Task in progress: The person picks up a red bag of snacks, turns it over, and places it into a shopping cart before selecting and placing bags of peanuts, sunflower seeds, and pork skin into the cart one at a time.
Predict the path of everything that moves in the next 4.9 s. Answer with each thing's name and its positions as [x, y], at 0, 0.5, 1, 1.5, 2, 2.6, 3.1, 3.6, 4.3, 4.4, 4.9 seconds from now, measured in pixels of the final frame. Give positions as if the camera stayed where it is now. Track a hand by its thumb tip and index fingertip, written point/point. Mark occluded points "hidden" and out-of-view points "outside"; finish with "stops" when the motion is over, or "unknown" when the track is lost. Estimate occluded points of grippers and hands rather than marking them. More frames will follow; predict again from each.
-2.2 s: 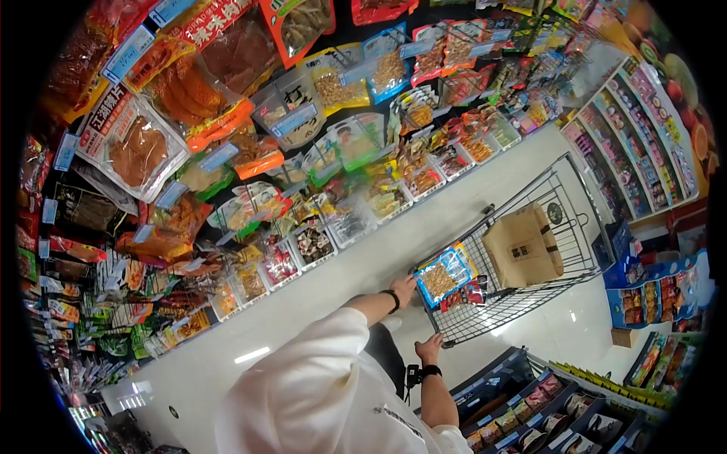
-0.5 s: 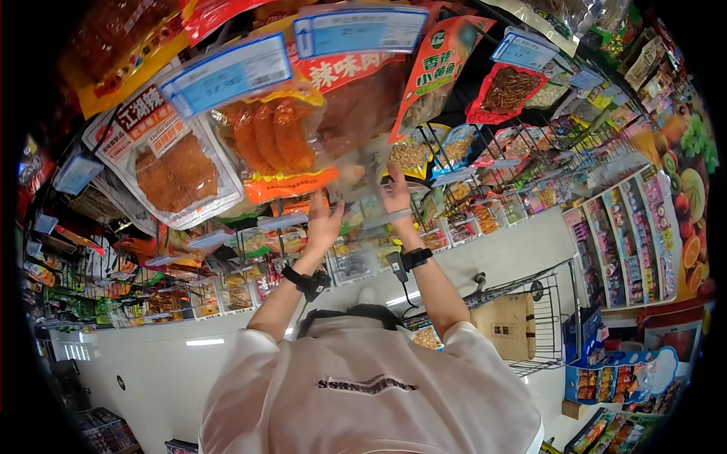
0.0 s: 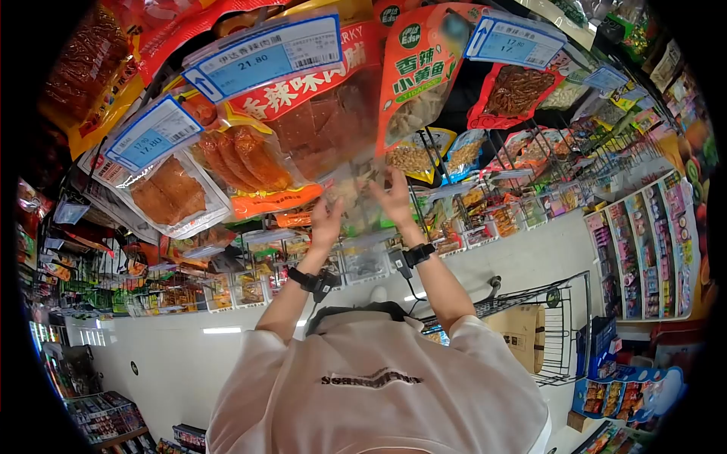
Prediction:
clear bag of sunflower seeds: [357, 195] [366, 207] [377, 237] [380, 272] [413, 331] [461, 366] [466, 351] [456, 329] [453, 322] [453, 320] [452, 313]
left hand: [340, 201]/[338, 191] [356, 234]/[355, 229] [363, 270]/[362, 263] [344, 299]/[349, 291] [377, 344]/[384, 346] [475, 400]/[480, 399] [472, 379]/[484, 394] [472, 340]/[490, 364] unknown
right hand: [371, 183]/[383, 169] [392, 214]/[402, 202] [400, 253]/[415, 239] [385, 312]/[401, 294] [404, 375]/[409, 362] [449, 438]/[478, 427] [441, 423]/[472, 413] [434, 386]/[470, 377] [435, 390]/[464, 375] [439, 392]/[467, 377] [452, 403]/[485, 386]

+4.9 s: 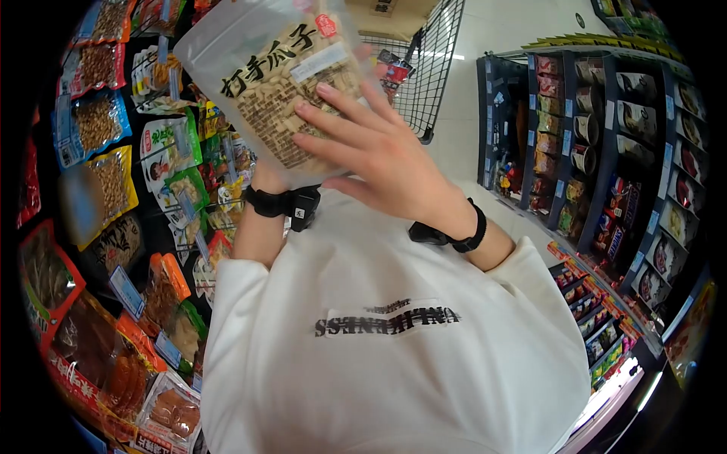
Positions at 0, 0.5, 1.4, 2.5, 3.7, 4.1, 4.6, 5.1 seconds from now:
clear bag of sunflower seeds: [284, 93] [380, 108] [395, 116] [404, 96] stops
orange bag of pork skin: [157, 288] [157, 288] [157, 288] [157, 288] [157, 288] [157, 288] [166, 299] [176, 272]
right hand: [340, 185]/[300, 134] [377, 91]/[371, 90] [408, 95]/[416, 94] [407, 143]/[406, 140] [417, 197]/[416, 179] [310, 216]/[299, 204] [182, 285]/[164, 275] [163, 279]/[164, 269]

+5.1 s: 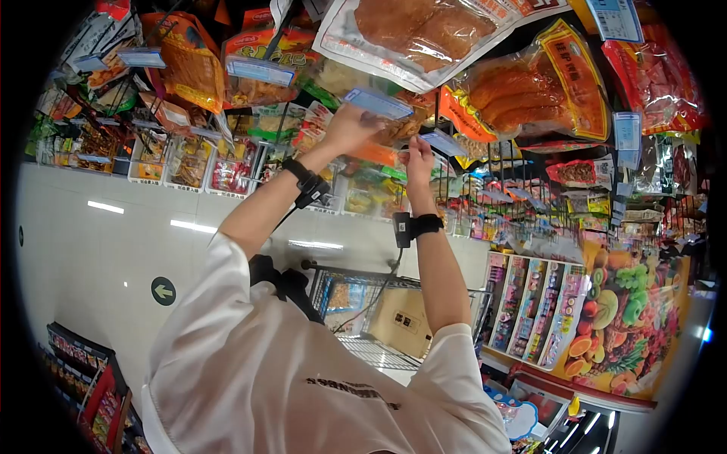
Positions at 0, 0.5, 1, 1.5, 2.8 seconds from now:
orange bag of pork skin: [384, 134] [394, 164] [375, 236] [389, 290] [349, 411]
left hand: [381, 125]/[377, 114] [389, 177]/[382, 157] [366, 240]/[369, 225] [379, 291]/[386, 277] [358, 418]/[357, 412]
right hand: [411, 140]/[409, 142] [419, 184]/[412, 187] [396, 263]/[394, 264] [399, 307]/[397, 300] [358, 432]/[359, 424]

